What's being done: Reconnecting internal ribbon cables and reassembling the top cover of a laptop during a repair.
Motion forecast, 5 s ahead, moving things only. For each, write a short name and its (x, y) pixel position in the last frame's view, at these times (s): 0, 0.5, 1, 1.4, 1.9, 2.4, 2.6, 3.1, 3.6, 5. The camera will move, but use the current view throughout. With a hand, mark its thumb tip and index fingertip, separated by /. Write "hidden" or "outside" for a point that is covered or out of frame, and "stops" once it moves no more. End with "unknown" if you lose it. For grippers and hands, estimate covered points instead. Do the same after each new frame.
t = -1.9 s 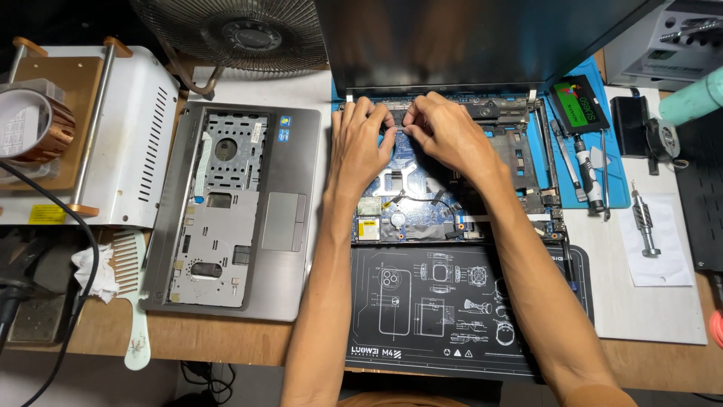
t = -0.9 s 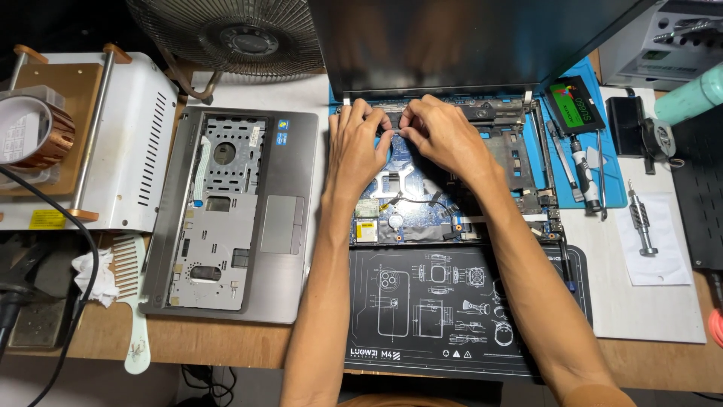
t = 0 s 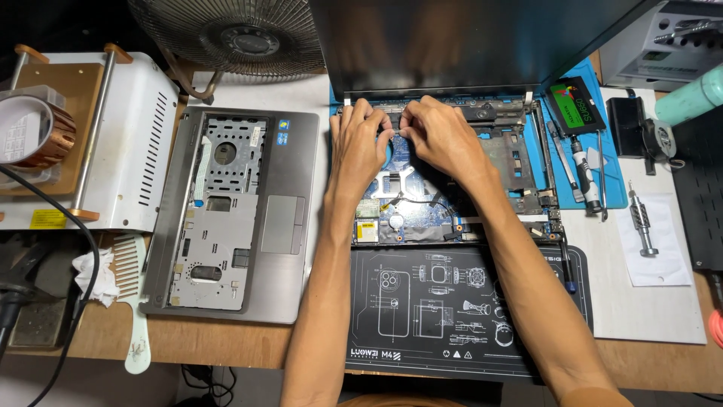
black display cable: (395, 131) (396, 131) (396, 130) (391, 131) (389, 130) (390, 130) (391, 131) (387, 129) (382, 131) (365, 131)
left hand: (392, 132)/(386, 134) (392, 132)/(385, 134) (390, 132)/(385, 134) (382, 126)/(383, 126) (378, 131)/(380, 128) (380, 131)/(386, 130) (380, 132)/(386, 130) (373, 129)/(381, 125) (364, 130)/(371, 132) (339, 124)/(358, 121)
right hand: (407, 132)/(409, 131) (408, 131)/(410, 131) (407, 132)/(409, 130) (407, 131)/(409, 130) (405, 132)/(404, 124) (404, 132)/(400, 124) (405, 134)/(400, 124) (404, 135)/(399, 125) (404, 137)/(395, 129) (402, 136)/(380, 131)

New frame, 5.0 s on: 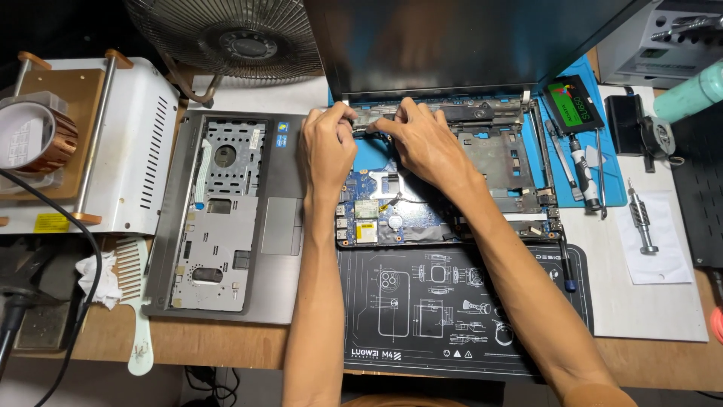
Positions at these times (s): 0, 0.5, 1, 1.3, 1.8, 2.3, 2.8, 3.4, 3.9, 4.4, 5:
left hand: (337, 126)/(356, 123) (361, 135)/(361, 135) (355, 126)/(352, 136) (354, 127)/(353, 137) (351, 135)/(352, 138) (356, 135)/(356, 140) (358, 135)/(357, 139) (337, 126)/(342, 122) (345, 126)/(347, 124) (346, 128)/(349, 126) (352, 132)/(351, 130)
right hand: (400, 137)/(378, 132) (400, 139)/(383, 137) (401, 137)/(392, 141) (403, 138)/(393, 141) (402, 136)/(389, 139) (400, 137)/(388, 141) (394, 137)/(385, 136) (392, 136)/(382, 130) (391, 136)/(383, 130) (391, 138)/(386, 134) (391, 138)/(389, 139)

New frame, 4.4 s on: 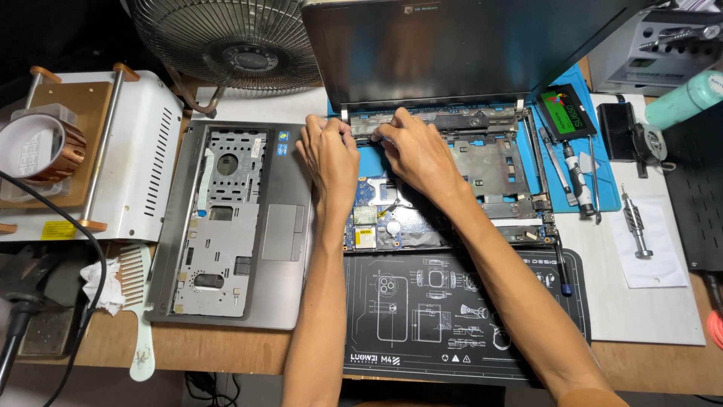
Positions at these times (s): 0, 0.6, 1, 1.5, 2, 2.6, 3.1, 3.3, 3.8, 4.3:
left hand: (344, 136)/(347, 134) (350, 140)/(349, 138) (350, 142)/(350, 141) (354, 142)/(353, 147) (358, 142)/(354, 144) (352, 144)/(350, 141) (345, 147)/(348, 141) stops
right hand: (387, 146)/(383, 141) (388, 146)/(386, 147) (389, 147)/(386, 148) (388, 148)/(387, 148) (391, 147)/(386, 149) (389, 147)/(384, 148) (387, 146)/(379, 143) (384, 145)/(375, 142) (377, 146)/(371, 146) (371, 149)/(367, 146)

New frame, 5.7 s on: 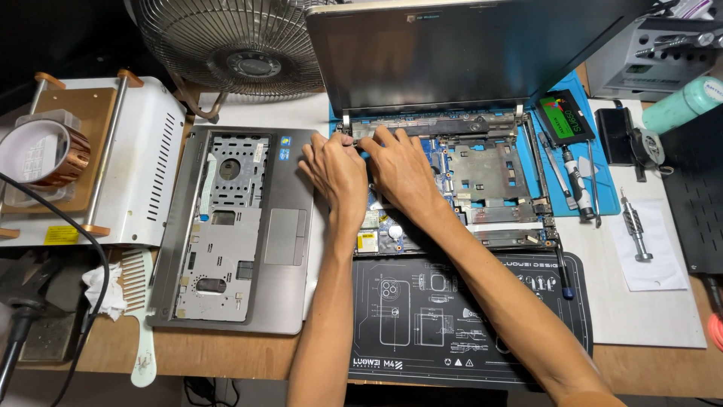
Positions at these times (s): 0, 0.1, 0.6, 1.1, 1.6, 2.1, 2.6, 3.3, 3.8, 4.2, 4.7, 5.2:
black display cable: (357, 145) (356, 144) (357, 144) (357, 144) (357, 144) (357, 145) (357, 145) (356, 144) (362, 144) (376, 147) (378, 147) (372, 148)
left hand: (342, 150)/(350, 145) (342, 150)/(350, 145) (342, 150)/(350, 145) (343, 150)/(350, 146) (343, 151)/(350, 146) (343, 150)/(350, 145) (344, 151)/(349, 147) (345, 151)/(350, 147) (347, 151)/(350, 148) (351, 148)/(351, 148) (352, 145)/(350, 146) (335, 129)/(340, 124)
right hand: (370, 155)/(368, 155) (369, 153)/(367, 153) (367, 155)/(368, 153) (370, 155)/(369, 149) (366, 157)/(368, 153) (367, 156)/(369, 154) (365, 157)/(369, 153) (366, 157)/(368, 153) (375, 167)/(370, 157) (436, 132)/(431, 132) (437, 145)/(434, 144) (425, 156)/(428, 156)

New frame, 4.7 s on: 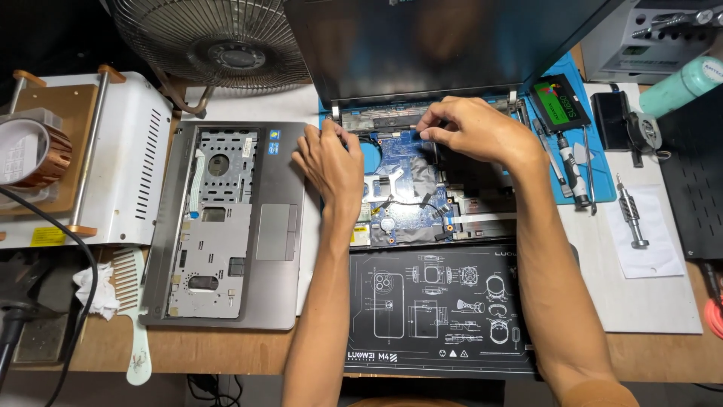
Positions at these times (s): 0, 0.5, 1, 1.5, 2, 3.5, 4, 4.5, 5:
left hand: (341, 137)/(339, 137) (322, 121)/(328, 115) (319, 119)/(326, 112) (324, 120)/(330, 113) (328, 123)/(335, 117) (331, 126)/(337, 121) (332, 125)/(337, 121) (433, 143)/(418, 140) (467, 168)/(442, 129)
right hand: (427, 134)/(424, 134) (415, 146)/(418, 146) (368, 196)/(373, 194) (358, 210)/(369, 202) (358, 210)/(369, 201) (355, 224)/(369, 204) (354, 225)/(369, 203) (456, 72)/(465, 50) (472, 64)/outside

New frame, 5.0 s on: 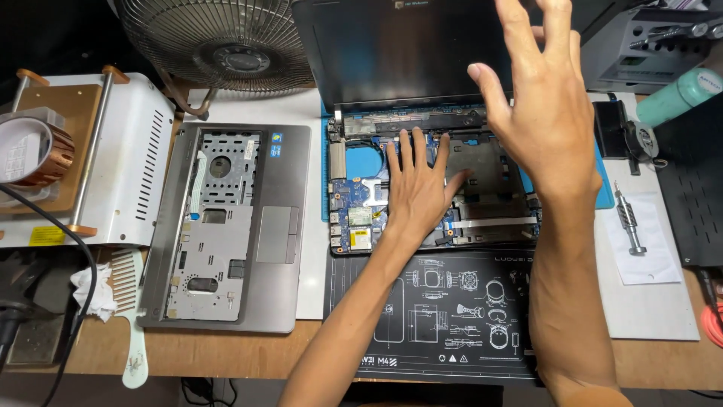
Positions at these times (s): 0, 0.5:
right hand: (478, 70)/outside (482, 49)/outside

